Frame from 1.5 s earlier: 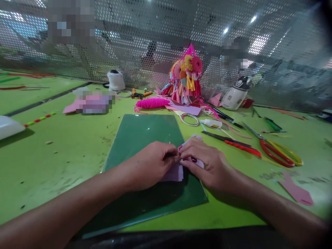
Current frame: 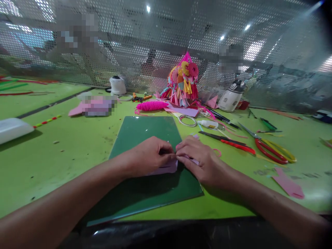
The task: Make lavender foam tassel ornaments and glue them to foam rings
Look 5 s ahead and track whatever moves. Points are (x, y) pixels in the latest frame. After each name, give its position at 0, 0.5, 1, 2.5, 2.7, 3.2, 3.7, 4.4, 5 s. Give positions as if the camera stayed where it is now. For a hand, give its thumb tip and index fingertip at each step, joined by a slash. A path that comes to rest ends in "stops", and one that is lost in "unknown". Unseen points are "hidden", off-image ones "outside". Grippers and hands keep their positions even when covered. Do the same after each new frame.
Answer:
right hand: (180, 159)/(176, 161) (181, 159)/(176, 162) (181, 162)/(174, 162) (180, 161)/(175, 161) (181, 161)/(175, 160) (178, 158)/(178, 165) (180, 161)/(177, 164) (181, 160)/(180, 166) (181, 162)/(181, 167)

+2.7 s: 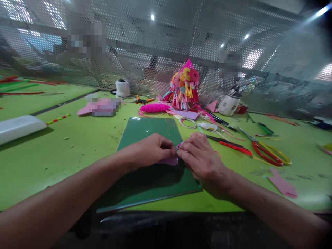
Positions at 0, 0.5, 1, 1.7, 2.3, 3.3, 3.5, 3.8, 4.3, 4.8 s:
lavender foam ring ornament with tassels and pink cord: (173, 160) (174, 160) (174, 162) (175, 160) (177, 159) (175, 161) (175, 162) (177, 158) (179, 156) (179, 151)
right hand: (182, 158)/(177, 157) (180, 155)/(179, 161) (181, 158)/(179, 160) (182, 157)/(181, 162) (182, 158)/(182, 163) (184, 160)/(180, 163) (184, 161)/(180, 163) (180, 158)/(181, 160) (182, 160)/(181, 162) (181, 164)/(181, 165)

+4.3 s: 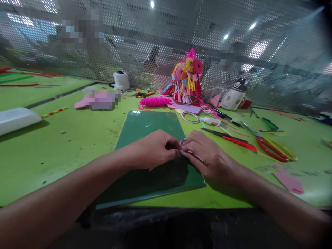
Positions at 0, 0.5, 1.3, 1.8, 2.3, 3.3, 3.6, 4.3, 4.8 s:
lavender foam ring ornament with tassels and pink cord: (182, 151) (182, 145) (185, 149) (186, 149) (184, 145) (190, 154) (188, 151) (187, 150) (181, 155)
right hand: (185, 155)/(184, 157) (184, 159)/(183, 160) (187, 153)/(185, 156) (187, 155)/(185, 157) (186, 160)/(184, 162) (188, 153)/(184, 150) (186, 153)/(183, 153) (185, 153)/(183, 149) (183, 149)/(183, 152)

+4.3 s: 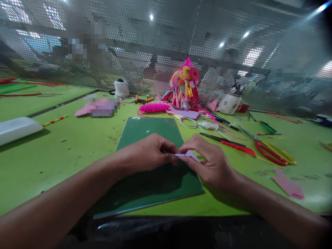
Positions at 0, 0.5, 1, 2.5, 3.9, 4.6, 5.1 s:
lavender foam ring ornament with tassels and pink cord: (185, 156) (179, 162) (173, 158) (177, 172) (174, 162) (186, 161) (200, 155)
left hand: (181, 160)/(179, 165) (181, 160)/(178, 162) (159, 128)/(160, 127) (160, 158)/(166, 153) (156, 141)/(155, 138) (176, 184)/(169, 176) (219, 135)/(217, 142)
right hand: (183, 159)/(180, 155) (181, 155)/(182, 158) (180, 149)/(181, 153) (191, 163)/(188, 163) (182, 155)/(180, 156) (191, 170)/(196, 161) (211, 141)/(191, 134)

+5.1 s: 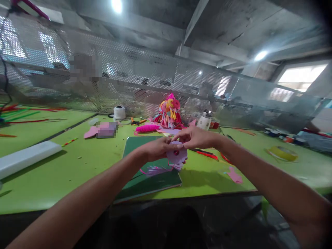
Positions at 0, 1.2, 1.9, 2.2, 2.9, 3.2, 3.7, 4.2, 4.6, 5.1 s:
lavender foam ring ornament with tassels and pink cord: (176, 157) (163, 152) (156, 138) (157, 138) (157, 141) (157, 139) (156, 138) (160, 146) (161, 148) (158, 152)
left hand: (184, 146)/(184, 150) (165, 142)/(169, 140) (159, 129)/(161, 127) (158, 129)/(160, 127) (158, 132)/(160, 130) (158, 130)/(161, 128) (156, 124)/(163, 124) (160, 132)/(167, 134) (163, 135)/(165, 140) (163, 146)/(163, 141)
right hand: (180, 149)/(172, 146) (155, 124)/(160, 124) (160, 145)/(160, 150) (162, 146)/(162, 150) (163, 147)/(161, 150) (168, 141)/(164, 146) (155, 152)/(154, 160) (173, 150)/(170, 150) (163, 146)/(160, 143) (160, 153)/(160, 154)

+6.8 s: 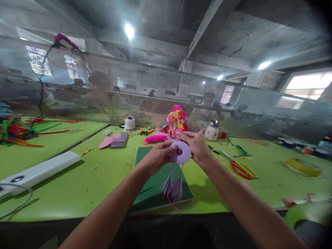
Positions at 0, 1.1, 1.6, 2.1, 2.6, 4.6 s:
lavender foam ring ornament with tassels and pink cord: (179, 160) (184, 162) (186, 162) (184, 165) (182, 165) (164, 158)
left hand: (180, 146)/(182, 147) (191, 155)/(190, 150) (192, 156)/(191, 152) (192, 151)/(190, 154) (186, 151)/(188, 154) (164, 176)/(169, 173)
right hand: (178, 134)/(177, 137) (184, 134)/(184, 138) (186, 134)/(185, 139) (189, 133)/(186, 137) (190, 121)/(188, 123) unknown

